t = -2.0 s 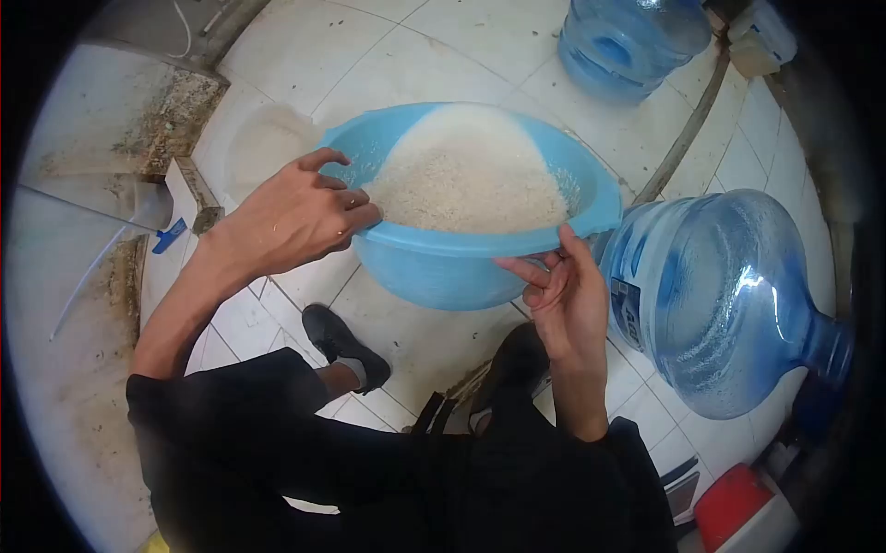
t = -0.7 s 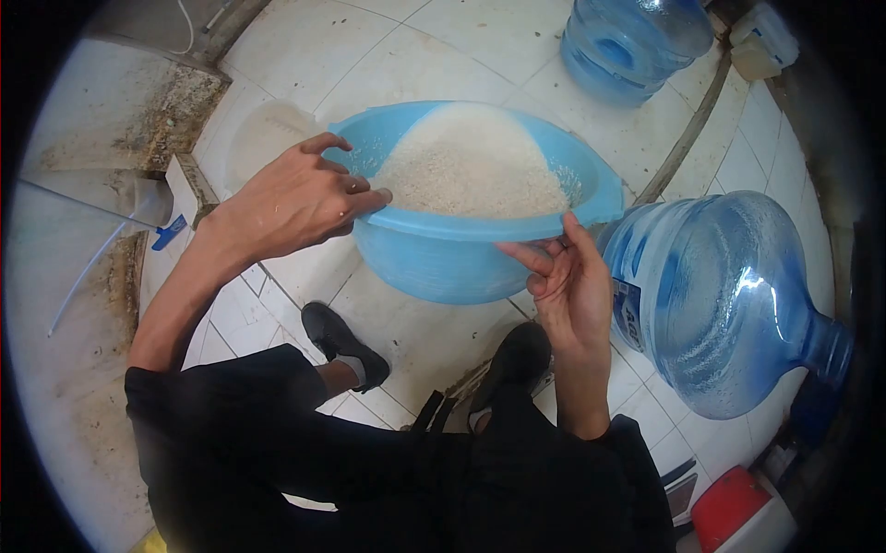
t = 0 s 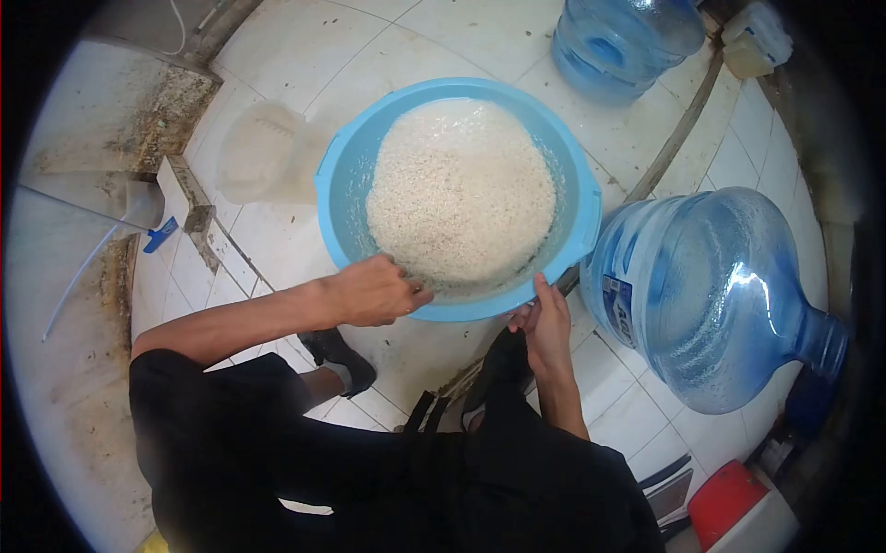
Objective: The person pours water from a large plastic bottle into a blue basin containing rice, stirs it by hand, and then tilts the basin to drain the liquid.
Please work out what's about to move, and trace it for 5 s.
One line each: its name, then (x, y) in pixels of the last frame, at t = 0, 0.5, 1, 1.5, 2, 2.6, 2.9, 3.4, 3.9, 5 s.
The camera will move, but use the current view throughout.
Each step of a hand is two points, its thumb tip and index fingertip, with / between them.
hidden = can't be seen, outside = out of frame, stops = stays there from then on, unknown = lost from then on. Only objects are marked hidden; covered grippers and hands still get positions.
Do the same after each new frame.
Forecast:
light blue basin of rice: (457, 199) (459, 187) (459, 187) (459, 187) (459, 187) (467, 184) (457, 151) (446, 124) (432, 119) (409, 104)
large blue water bottle: (699, 297) (699, 297) (701, 301) (695, 369) (692, 344) (558, 267) (584, 266) (564, 247) (549, 230) (559, 230)
left hand: (396, 303)/(413, 292) (457, 286)/(466, 277) (640, 205)/(637, 182) (671, 292)/(674, 270) (629, 259)/(645, 260) (399, 262)/(383, 258) (363, 200)/(354, 185) (404, 197)/(357, 194) (385, 193)/(372, 191) (328, 150)/(325, 148)
right hand: (541, 276)/(523, 278) (731, 475)/(719, 470) (805, 372)/(813, 312) (779, 456)/(791, 428) (776, 354)/(789, 307) (548, 176)/(572, 160) (546, 166)/(575, 119) (459, 118)/(486, 114) (428, 122)/(449, 116) (431, 134)/(449, 130)

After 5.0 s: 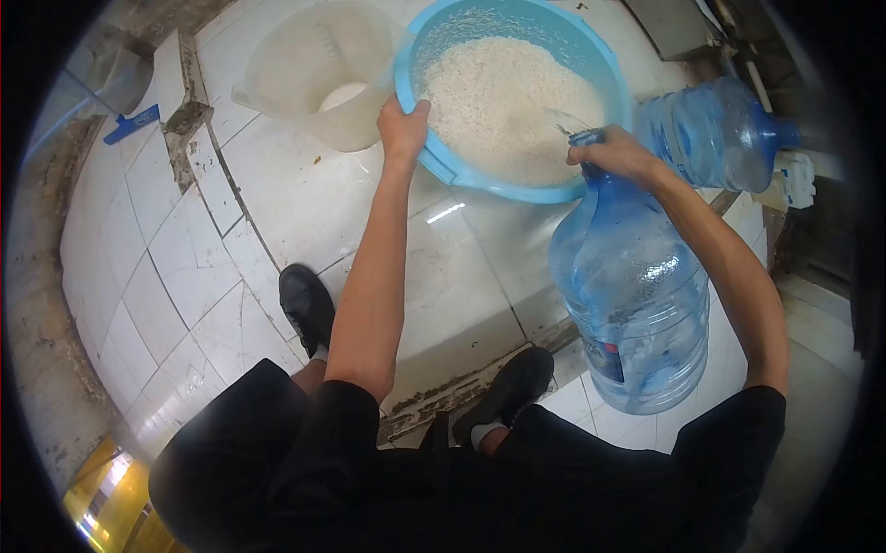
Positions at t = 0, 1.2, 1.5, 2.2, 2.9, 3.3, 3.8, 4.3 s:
left hand: (425, 102)/(415, 97) (535, 256)/(547, 255) (543, 255)/(571, 251) (542, 251)/(568, 250) unknown

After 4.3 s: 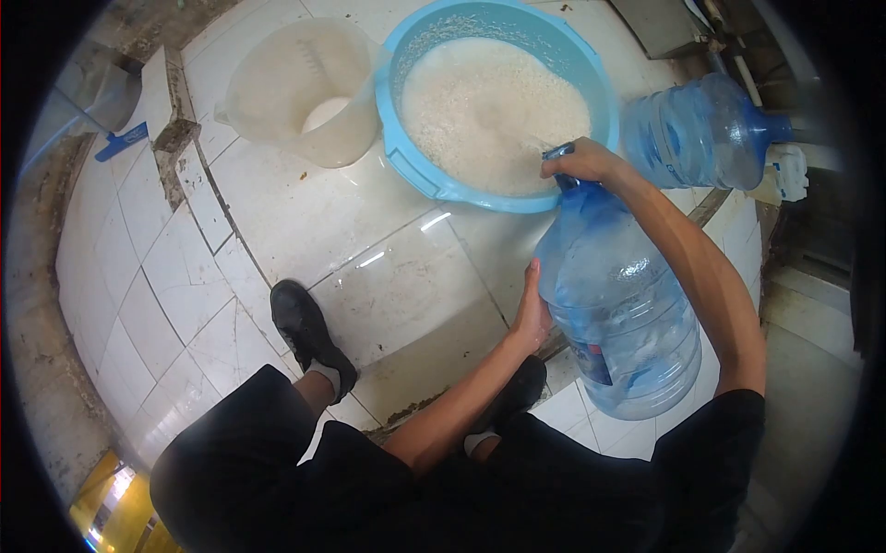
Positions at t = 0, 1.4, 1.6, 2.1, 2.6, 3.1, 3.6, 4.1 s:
large blue water bottle: (619, 296) (618, 296) (617, 297) (620, 297) (619, 297) (619, 297) (622, 299) (648, 304)
right hand: (545, 174)/(559, 172) (543, 176)/(561, 175) (544, 175)/(562, 174) (542, 175)/(562, 174) (543, 176)/(562, 173) (543, 176)/(562, 175) (550, 177)/(565, 179) (648, 194)/(654, 180)

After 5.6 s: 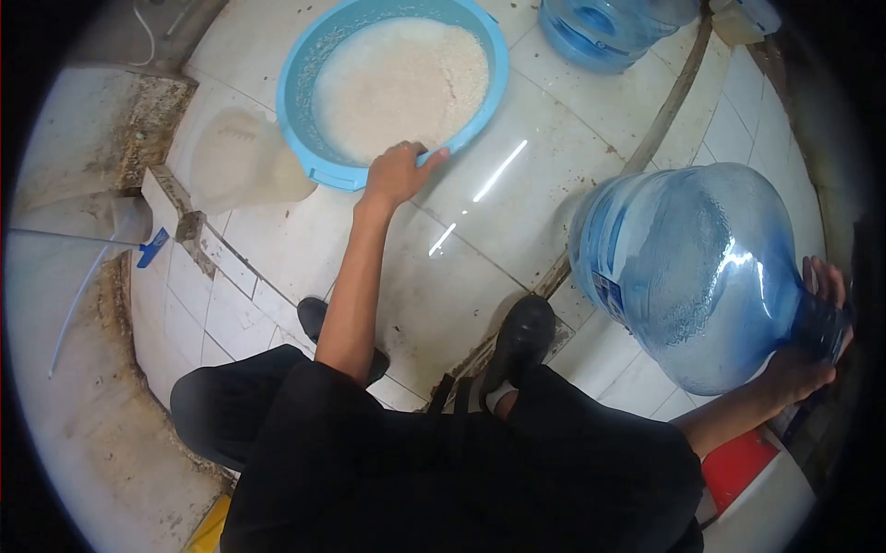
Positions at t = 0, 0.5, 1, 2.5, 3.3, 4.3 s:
light blue basin of rice: (393, 86) (400, 111) (410, 141) stops
left hand: (446, 152)/(422, 161) (446, 180)/(422, 205) (496, 131)/(481, 100) (391, 78)/(379, 90) (463, 206)/(475, 184) (449, 156)/(426, 154)

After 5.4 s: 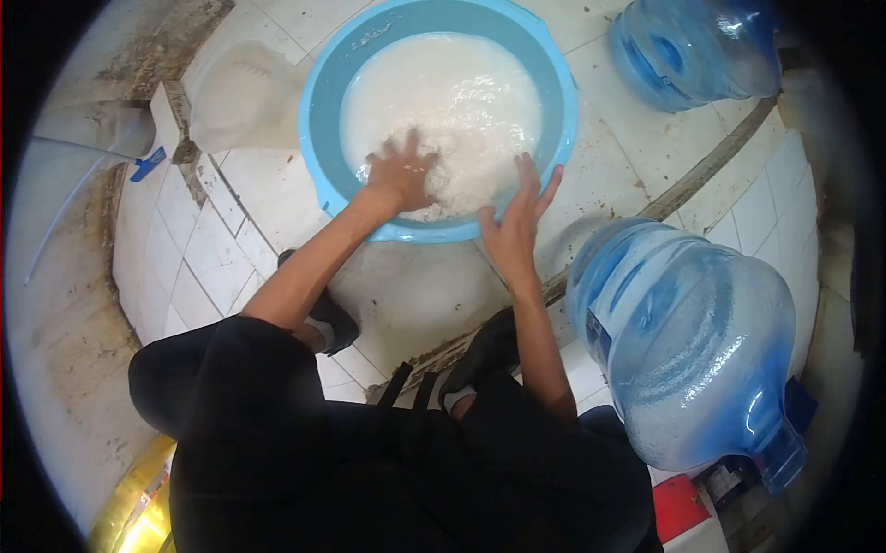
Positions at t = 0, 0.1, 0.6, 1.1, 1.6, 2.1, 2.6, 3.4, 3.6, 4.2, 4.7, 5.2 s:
left hand: (434, 205)/(432, 156) (427, 196)/(408, 136) (452, 123)/(463, 140) (407, 113)/(391, 120) (452, 122)/(474, 143) (439, 86)/(428, 92) (421, 115)/(412, 117) (406, 62)/(388, 67) (433, 111)/(435, 105) (428, 63)/(443, 45) (400, 95)/(376, 81) (461, 141)/(446, 130)

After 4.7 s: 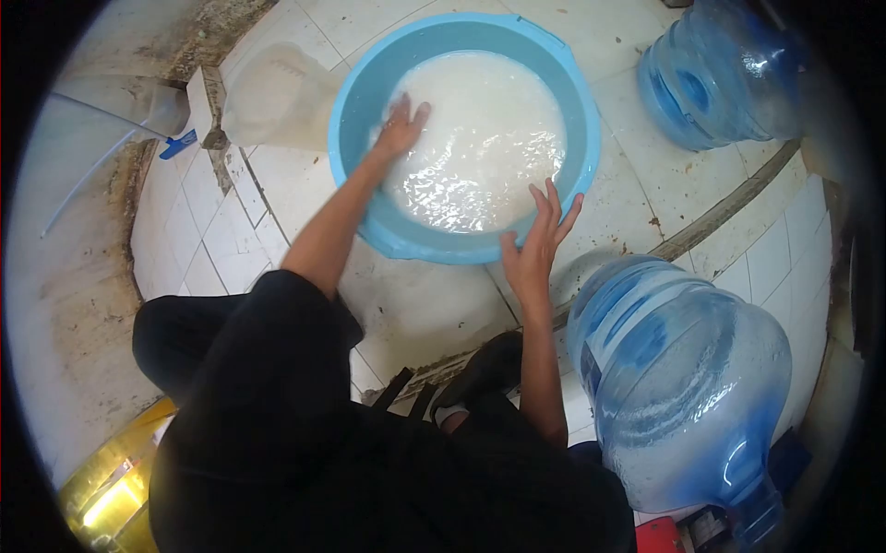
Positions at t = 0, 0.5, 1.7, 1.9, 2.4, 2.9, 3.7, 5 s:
left hand: (428, 111)/(406, 94) (482, 163)/(469, 150) (507, 227)/(532, 174) (507, 196)/(531, 153) (513, 146)/(505, 131) (475, 74)/(450, 55) (461, 210)/(492, 192) (437, 156)/(405, 155)

